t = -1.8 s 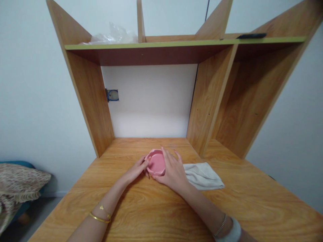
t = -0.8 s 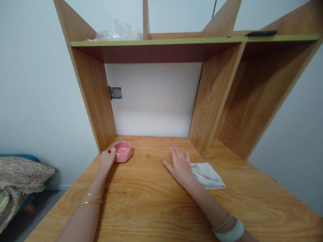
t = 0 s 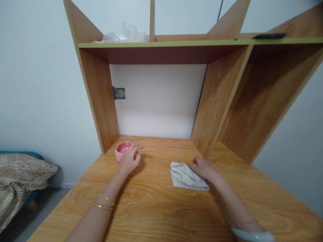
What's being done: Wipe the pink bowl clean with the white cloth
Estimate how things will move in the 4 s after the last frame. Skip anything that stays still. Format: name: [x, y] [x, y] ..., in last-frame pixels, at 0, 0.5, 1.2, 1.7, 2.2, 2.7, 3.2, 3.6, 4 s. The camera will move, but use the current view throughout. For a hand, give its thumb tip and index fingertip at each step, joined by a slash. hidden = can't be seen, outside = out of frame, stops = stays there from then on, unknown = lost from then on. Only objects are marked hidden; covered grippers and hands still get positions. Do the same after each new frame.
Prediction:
white cloth: [188, 177] [157, 175] [119, 172] stops
left hand: [137, 154]/[143, 148] [153, 173]/[149, 169] [114, 163]/[111, 158] [160, 168]/[160, 157] [162, 174]/[157, 162] [162, 173]/[156, 161] unknown
right hand: [190, 164]/[192, 163] [172, 163]/[171, 156] [174, 162]/[170, 156] [167, 168]/[168, 158] [166, 172]/[168, 160] unknown

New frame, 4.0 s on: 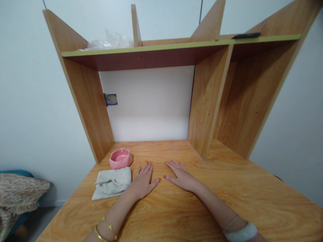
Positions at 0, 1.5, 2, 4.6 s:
pink ceramic bowl: [121, 159] [121, 159] [121, 159] [142, 160]
white cloth: [113, 183] [113, 183] [113, 183] [165, 176]

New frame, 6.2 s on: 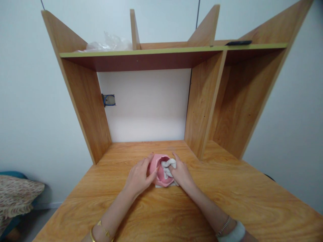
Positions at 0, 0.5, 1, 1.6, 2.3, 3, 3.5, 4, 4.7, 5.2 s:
pink ceramic bowl: [161, 170] [159, 162] [158, 174] [159, 161] [158, 166] [158, 167] [157, 164] [157, 171] [160, 161] [152, 172]
white cloth: [169, 170] [167, 173] [169, 172] [168, 175] [169, 177] [169, 179] [167, 177] [170, 178] [166, 177] [166, 176]
left hand: [155, 170]/[153, 156] [161, 175]/[150, 152] [159, 183]/[155, 158] [160, 174]/[149, 154] [154, 172]/[148, 151] [158, 175]/[151, 156] [157, 173]/[147, 151] [158, 178]/[156, 156] [161, 174]/[151, 153] [149, 168]/[151, 157]

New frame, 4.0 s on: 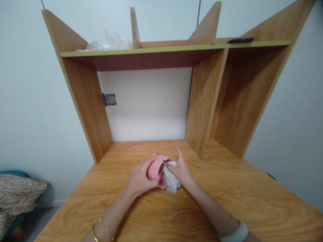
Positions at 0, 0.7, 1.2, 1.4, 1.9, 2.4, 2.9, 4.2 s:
pink ceramic bowl: [158, 170] [161, 160] [153, 171] [150, 165] [151, 155] [162, 159] [169, 154] [189, 156]
white cloth: [171, 177] [167, 176] [167, 175] [167, 175] [166, 180] [166, 180] [165, 178] [156, 173]
left hand: [159, 177]/[157, 155] [162, 172]/[152, 152] [150, 166]/[152, 155] [142, 159]/[144, 154] [146, 157]/[140, 150] [165, 175]/[149, 152] [169, 184]/[161, 164] [148, 163]/[148, 157]
right hand: [168, 165]/[174, 147] [171, 164]/[171, 149] [166, 164]/[170, 148] [167, 161]/[172, 150] [168, 158]/[168, 150] [172, 161]/[168, 153] [175, 159]/[172, 154] [198, 151]/[197, 147]

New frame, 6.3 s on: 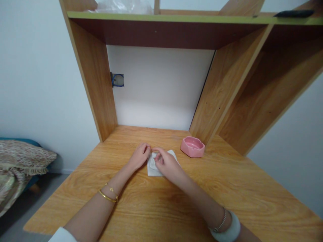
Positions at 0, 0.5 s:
left hand: [150, 148]/[151, 151] [152, 153]/[150, 158]
right hand: [158, 160]/[152, 150] [170, 158]/[165, 155]

